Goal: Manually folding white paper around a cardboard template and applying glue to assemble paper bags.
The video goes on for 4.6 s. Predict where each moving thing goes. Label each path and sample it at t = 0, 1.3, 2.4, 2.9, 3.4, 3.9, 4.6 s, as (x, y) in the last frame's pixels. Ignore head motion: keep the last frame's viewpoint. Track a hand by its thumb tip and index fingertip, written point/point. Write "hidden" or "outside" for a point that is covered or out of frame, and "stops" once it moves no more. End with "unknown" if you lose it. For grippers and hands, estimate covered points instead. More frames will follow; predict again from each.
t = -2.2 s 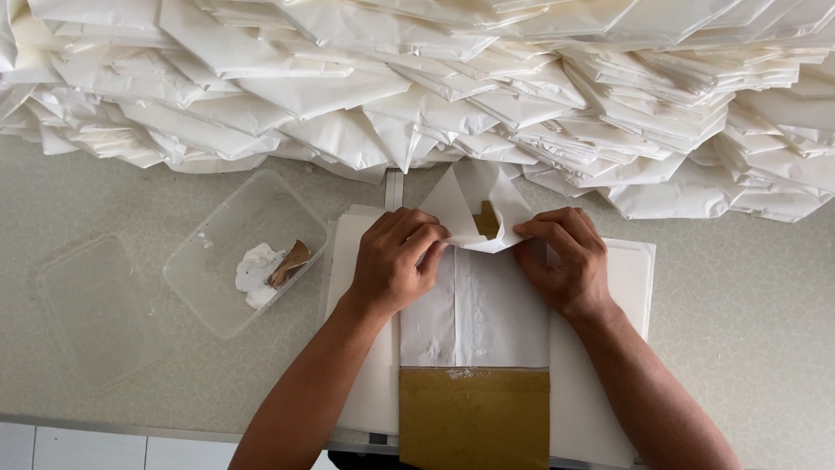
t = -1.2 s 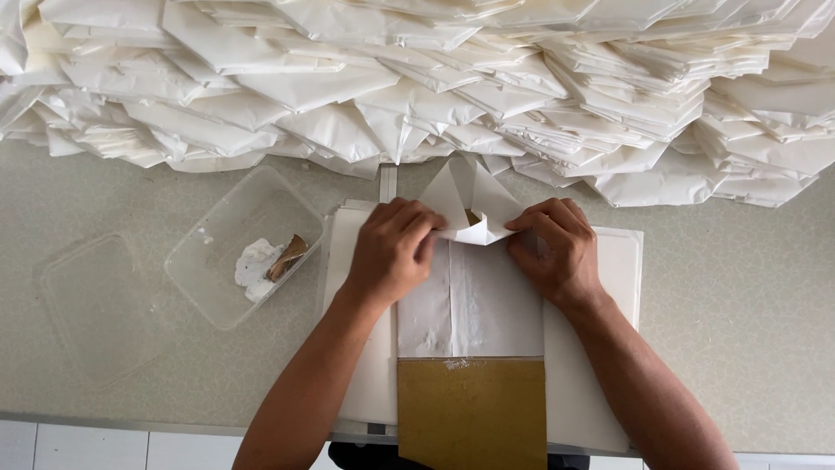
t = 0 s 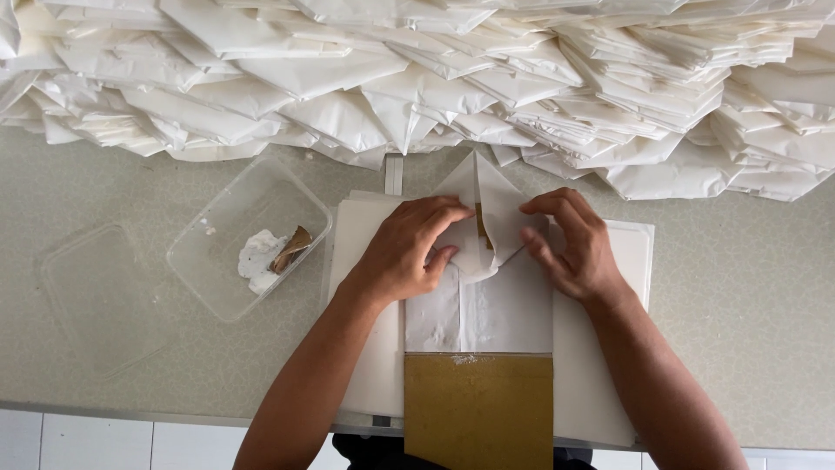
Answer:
left hand: (452, 248)/(470, 213) (470, 286)/(479, 209) (467, 289)/(481, 206) (462, 266)/(463, 231) (463, 261)/(468, 235) (463, 259)/(481, 240) (462, 255)/(480, 233)
right hand: (520, 230)/(521, 208) (508, 221)/(507, 188) (485, 252)/(492, 201) (519, 214)/(515, 203) (481, 170)/(466, 149) (478, 160)/(462, 143) (486, 202)/(482, 206)

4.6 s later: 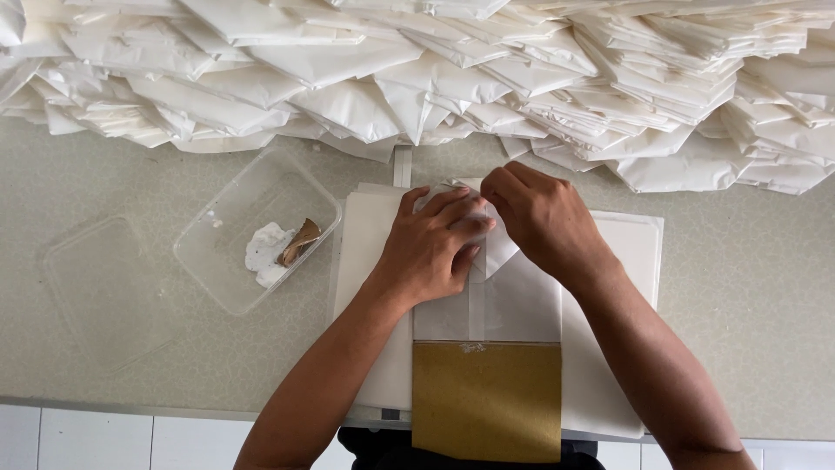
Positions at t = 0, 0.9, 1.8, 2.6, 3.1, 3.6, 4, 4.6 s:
white paper bag: (488, 269) (490, 268) (485, 274) (504, 249) (510, 252) (487, 265) (483, 280) (480, 269)
small brown glue spreader: (300, 242) (300, 242) (300, 242) (254, 232) (288, 224) (543, 204) (500, 250) (498, 280)
left hand: (472, 248)/(490, 226) (474, 248)/(484, 209) (454, 252)/(462, 242) (468, 239)/(466, 220) (472, 233)/(486, 220) (450, 242)/(487, 212) (452, 242)/(482, 222) (453, 245)/(481, 222)
right hand: (497, 195)/(493, 198) (514, 215)/(498, 197) (480, 260)/(490, 235) (262, 234)/(250, 241) (296, 213)/(287, 199) (515, 200)/(530, 197) (513, 246)/(495, 256) (502, 277)/(493, 297)

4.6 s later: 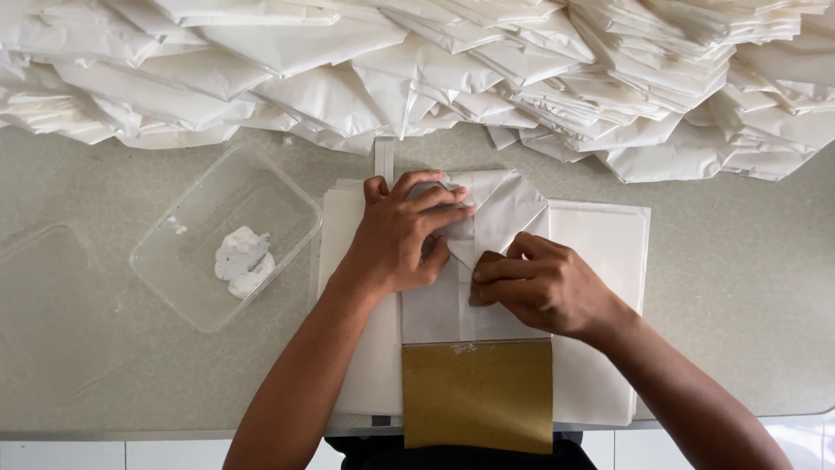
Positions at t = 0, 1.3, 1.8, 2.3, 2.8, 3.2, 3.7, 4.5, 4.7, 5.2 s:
white paper bag: (467, 268) (494, 256) (466, 273) (476, 265) stops
small brown glue spreader: (485, 277) (230, 249) (253, 246) stops
left hand: (439, 244)/(467, 219) (449, 233)/(472, 209) (443, 246)/(450, 231) (451, 243)/(445, 241) (451, 233)/(446, 235) (455, 226)/(447, 226) (457, 222)/(451, 210) (454, 223)/(458, 219) (463, 243)/(461, 218) (427, 213)/(462, 192)
right hand: (491, 277)/(482, 297) (243, 256)/(229, 265) (471, 276)/(455, 254) (511, 244)/(508, 241) (509, 227)/(511, 230) (503, 221)/(513, 224) (507, 223)/(472, 200) (488, 236)/(477, 196) (486, 243)/(486, 207) (498, 175)/(502, 173)

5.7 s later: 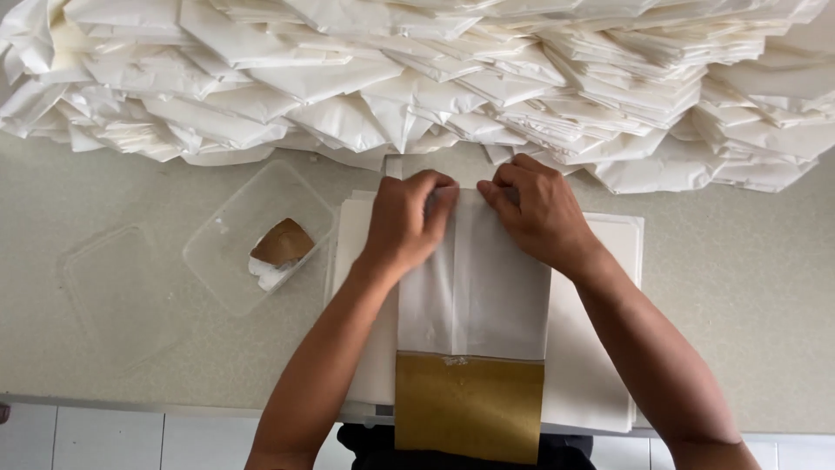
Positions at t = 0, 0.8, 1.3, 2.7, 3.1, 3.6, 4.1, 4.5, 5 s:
white paper bag: (474, 274) (481, 236) (450, 271) (440, 255) (442, 250) (437, 248) (443, 249) (445, 250) (456, 276)
gold-brown cardboard template: (470, 390) (519, 368) (553, 339) (556, 298) (552, 297) (551, 303) (545, 303) (547, 301) (574, 318)
left hand: (459, 188)/(458, 193) (435, 161)/(431, 178) (336, 232)/(336, 263) (367, 239)/(363, 256) (371, 233)/(370, 253) (367, 234)/(367, 248) (374, 234)/(374, 247) (367, 226)/(372, 241) (354, 257)/(349, 280)
right hand: (483, 182)/(502, 201) (525, 199)/(561, 151) (579, 298)/(607, 276) (540, 240)/(579, 225) (534, 256)/(568, 224) (521, 257)/(558, 205) (525, 254)/(536, 201) (511, 254)/(540, 209) (613, 248)/(619, 262)

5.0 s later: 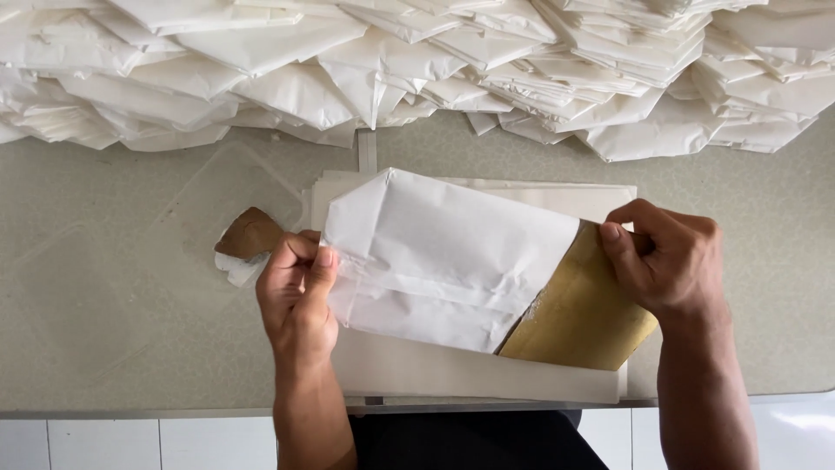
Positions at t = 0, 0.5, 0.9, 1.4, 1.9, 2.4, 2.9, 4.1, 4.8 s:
white paper bag: (441, 264) (274, 267) (500, 349) (500, 352) (774, 106) hidden outside hidden hidden
gold-brown cardboard template: (568, 303) (533, 305) (543, 378) (543, 378) (543, 378) (543, 378) (543, 378) (510, 312) (530, 264)
left hand: (328, 250)/(325, 275) (188, 295)/(175, 323) (461, 288)/(448, 301) (412, 281)/(395, 299) unknown
right hand: (608, 225)/(612, 238) (601, 246)/(614, 265) (544, 254)/(518, 214) (552, 231)/(546, 254) unknown

